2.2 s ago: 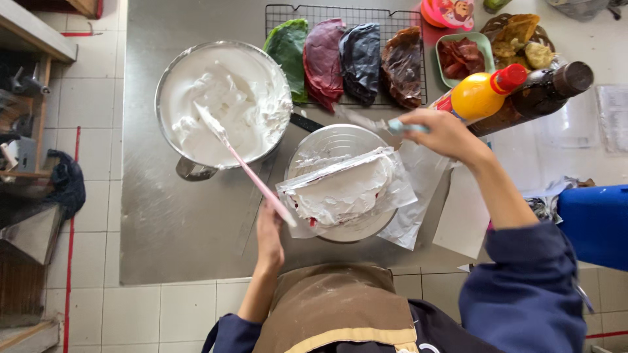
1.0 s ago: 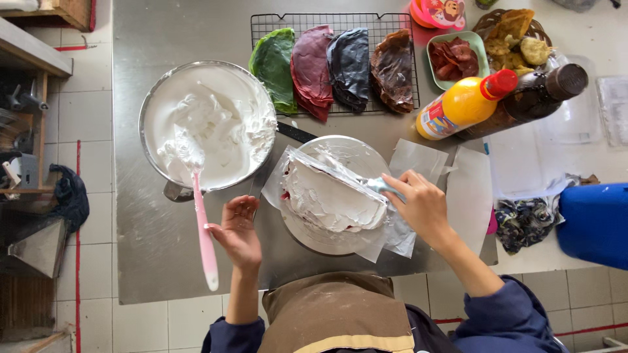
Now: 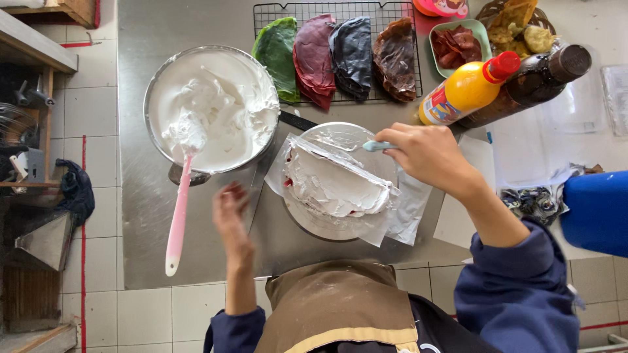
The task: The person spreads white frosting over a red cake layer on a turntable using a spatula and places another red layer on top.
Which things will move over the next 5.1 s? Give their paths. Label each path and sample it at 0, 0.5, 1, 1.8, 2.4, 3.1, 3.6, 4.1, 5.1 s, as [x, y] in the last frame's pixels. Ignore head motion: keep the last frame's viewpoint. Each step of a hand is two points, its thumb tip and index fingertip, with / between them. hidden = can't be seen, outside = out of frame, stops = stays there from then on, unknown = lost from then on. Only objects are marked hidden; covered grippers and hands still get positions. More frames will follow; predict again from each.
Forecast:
offset spatula with light blue handle: [364, 146] [316, 155] [319, 178] [316, 173] [314, 170] [330, 195] [316, 190] [315, 172] [321, 152]
half-round frosted cake on plastic sheet: [335, 183] [328, 194] [322, 201] [334, 191] [317, 195] [337, 180] [338, 186] [342, 192] [334, 190]
round metal cake turntable: [339, 181] [333, 189] [335, 185] [326, 185] [342, 190] [341, 178] stops
left hand: [225, 198]/[235, 187] [259, 206]/[287, 196] [271, 211]/[306, 199] [273, 204]/[299, 196] [265, 200]/[298, 189] [291, 200]/[302, 196] [298, 203]/[306, 200] [302, 211]/[308, 211] [307, 215]/[313, 220]
right hand: [384, 153]/[379, 140] [329, 152]/[330, 146] [335, 182]/[339, 167] [341, 139]/[354, 131] [327, 186]/[331, 183] [323, 216]/[332, 206] [312, 212]/[320, 199] [320, 196]/[322, 190] [325, 177]/[327, 173]

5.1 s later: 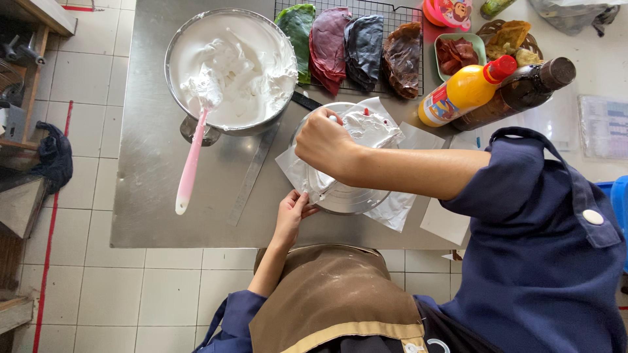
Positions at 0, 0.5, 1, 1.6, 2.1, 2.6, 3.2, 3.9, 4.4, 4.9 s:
offset spatula with light blue handle: [333, 120] hidden hidden hidden hidden [398, 70] [337, 101] [416, 96] [419, 106] [411, 101]
half-round frosted cake on plastic sheet: [358, 135] [333, 165] [346, 143] [346, 143] [346, 143] [346, 143] [346, 143] [359, 134] [348, 143] [348, 143]
left hand: [304, 192]/[309, 198] [307, 195]/[314, 196] [307, 195]/[314, 197] [309, 195]/[316, 194] [310, 195]/[317, 197] [314, 198]/[321, 200] [311, 197]/[319, 195] [303, 185]/[310, 181] [304, 186]/[311, 186] unknown
right hand: [334, 146]/[336, 142] [335, 141]/[338, 138] [343, 131]/[346, 128] [364, 110]/[365, 109] [383, 108]/[385, 105] [421, 85]/[441, 84] [365, 102]/[363, 95] [437, 99]/[430, 93] [433, 100]/[440, 99] [423, 96]/[430, 92]

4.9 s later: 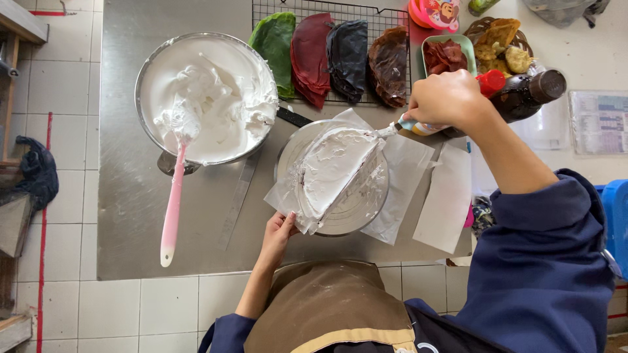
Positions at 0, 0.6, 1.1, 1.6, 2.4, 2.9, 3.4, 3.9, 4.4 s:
offset spatula with light blue handle: [396, 126] [382, 117] [360, 116] [324, 141] [311, 173] [302, 195] [305, 162] [310, 121] [329, 114]
half-round frosted cake on plastic sheet: [335, 167] [335, 167] [335, 167] [328, 173] [334, 164] [325, 180] stops
right hand: [409, 122]/[416, 116] [393, 114]/[400, 108] [365, 117]/[373, 109] [331, 145]/[344, 131] [305, 196]/[309, 192] [308, 223]/[307, 214] [324, 233]/[326, 227] [330, 129]/[322, 110] [343, 119]/[343, 107]

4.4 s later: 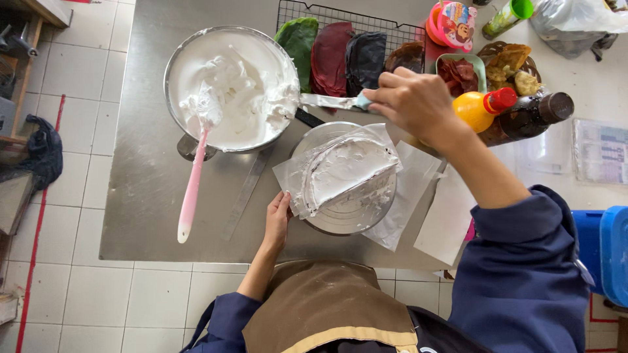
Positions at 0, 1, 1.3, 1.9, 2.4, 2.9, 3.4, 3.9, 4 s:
offset spatula with light blue handle: [355, 103] [322, 106] [336, 115] [390, 170] [395, 174] [386, 170] [398, 169] [372, 182] [382, 181]
right hand: [368, 109]/[369, 98] [339, 111]/[340, 98] [355, 125]/[355, 111] [399, 185]/[402, 176] [407, 186]/[411, 180] [398, 183]/[403, 179] [405, 175]/[410, 178] [375, 195]/[384, 190] [387, 194]/[390, 188]

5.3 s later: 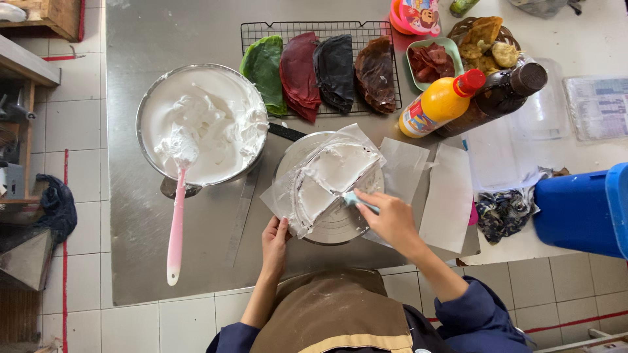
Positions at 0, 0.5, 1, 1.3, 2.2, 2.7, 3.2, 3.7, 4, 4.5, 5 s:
offset spatula with light blue handle: [346, 196] [354, 183] [366, 178] [357, 186] [385, 179] [368, 183] [389, 179] [349, 191] [355, 191] [349, 217] [347, 210]
right hand: [361, 204]/[359, 188] [360, 193]/[361, 181] [369, 190]/[371, 178] [360, 201]/[363, 191] [387, 194]/[392, 188] [372, 195]/[378, 186] [391, 192]/[398, 187] [357, 199]/[360, 188] [359, 204]/[360, 193] [360, 222]/[364, 217] [362, 212]/[365, 204]

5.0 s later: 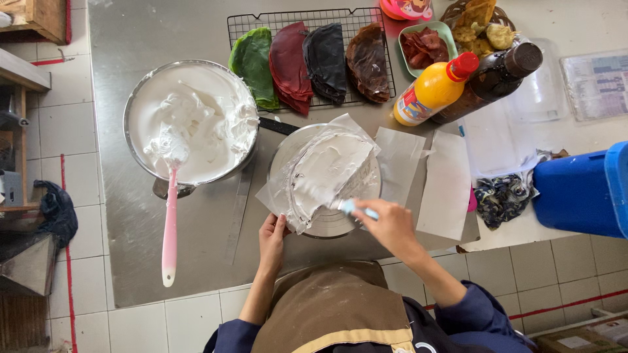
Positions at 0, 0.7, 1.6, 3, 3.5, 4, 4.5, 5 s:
offset spatula with light blue handle: [344, 205] [338, 214] [344, 216] [338, 194] [343, 183] [370, 161] [367, 170] [356, 179]
right hand: [359, 206]/[362, 198] [349, 224]/[347, 212] [359, 222]/[361, 213] [349, 203]/[352, 193] [348, 198]/[351, 188] [372, 172]/[379, 164] [374, 181]/[381, 175] [360, 195]/[364, 189]

